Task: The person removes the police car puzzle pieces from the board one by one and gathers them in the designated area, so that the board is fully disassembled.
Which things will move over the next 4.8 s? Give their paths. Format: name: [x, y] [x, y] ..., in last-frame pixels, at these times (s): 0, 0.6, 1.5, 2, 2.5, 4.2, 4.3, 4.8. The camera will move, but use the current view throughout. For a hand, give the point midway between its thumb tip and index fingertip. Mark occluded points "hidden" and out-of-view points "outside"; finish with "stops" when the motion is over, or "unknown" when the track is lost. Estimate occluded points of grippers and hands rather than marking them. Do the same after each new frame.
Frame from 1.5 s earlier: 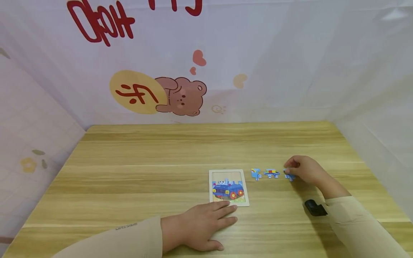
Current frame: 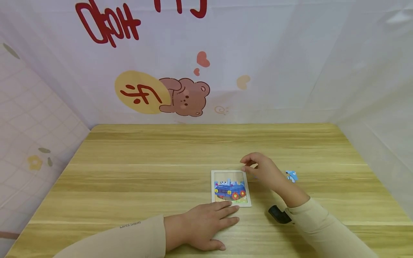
blue puzzle piece with yellow headlight at its edge: [221, 188] [221, 188] [221, 188] [217, 188] [218, 187] [218, 184] [218, 182] [228, 178]
right hand: [243, 167] [224, 175] [216, 186] [216, 187] [216, 186] [217, 182] [217, 180] [226, 177]

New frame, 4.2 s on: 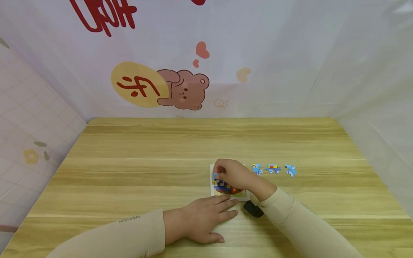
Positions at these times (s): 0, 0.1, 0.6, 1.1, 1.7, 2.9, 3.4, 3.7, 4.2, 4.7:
blue puzzle piece with yellow headlight at its edge: [217, 179] [218, 177] [227, 173] [240, 172] [256, 176] [261, 187] stops
right hand: [216, 178] [217, 176] [226, 172] [240, 170] [254, 174] [259, 186] [259, 186] [259, 186] [259, 187] [258, 181]

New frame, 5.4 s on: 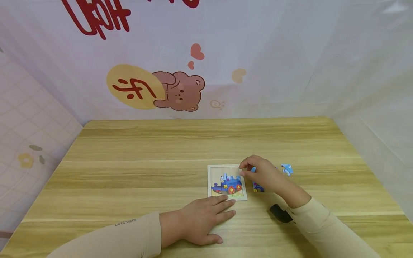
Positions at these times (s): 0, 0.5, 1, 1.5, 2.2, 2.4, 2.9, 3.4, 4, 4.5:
blue center puzzle piece with cartoon eye: [225, 181] [225, 181] [225, 181] [225, 181] [225, 180] [225, 180] [225, 179] [225, 179] [229, 176] [242, 171]
right hand: [242, 173] [237, 174] [230, 176] [227, 179] [225, 177] [225, 177] [225, 177] [225, 177] [228, 172] [243, 167]

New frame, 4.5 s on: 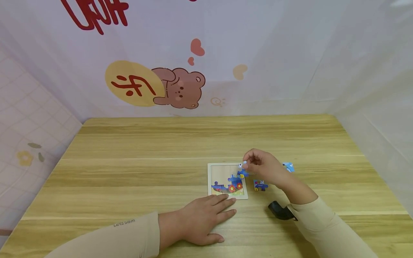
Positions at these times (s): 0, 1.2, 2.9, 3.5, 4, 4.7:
blue center puzzle piece with cartoon eye: [243, 170] [274, 182] [275, 186] [274, 186] [274, 186] hidden
right hand: [244, 166] [274, 176] [274, 181] [272, 180] [261, 170] [243, 172]

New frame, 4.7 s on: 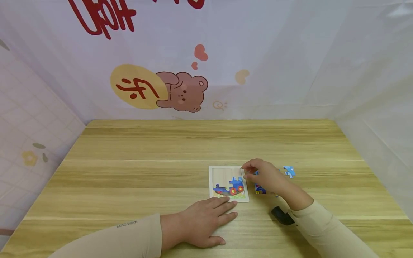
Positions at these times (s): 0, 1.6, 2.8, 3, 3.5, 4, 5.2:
blue puzzle piece showing car rear: [237, 182] [234, 181] [235, 182] [236, 181] [240, 175] [259, 169] [289, 179]
right hand: [244, 174] [234, 184] [235, 184] [236, 183] [240, 176] [258, 167] [287, 179]

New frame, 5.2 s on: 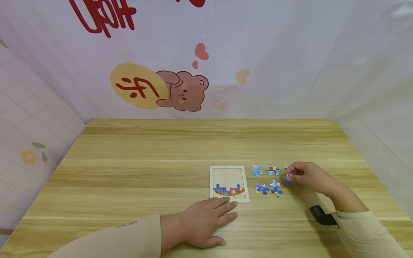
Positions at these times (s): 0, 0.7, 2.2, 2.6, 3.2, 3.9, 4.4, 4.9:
blue puzzle piece showing car rear: [290, 179] [294, 187] stops
right hand: [288, 180] [291, 188] [290, 187] [290, 189] [282, 181] [253, 175] [233, 185] [222, 189]

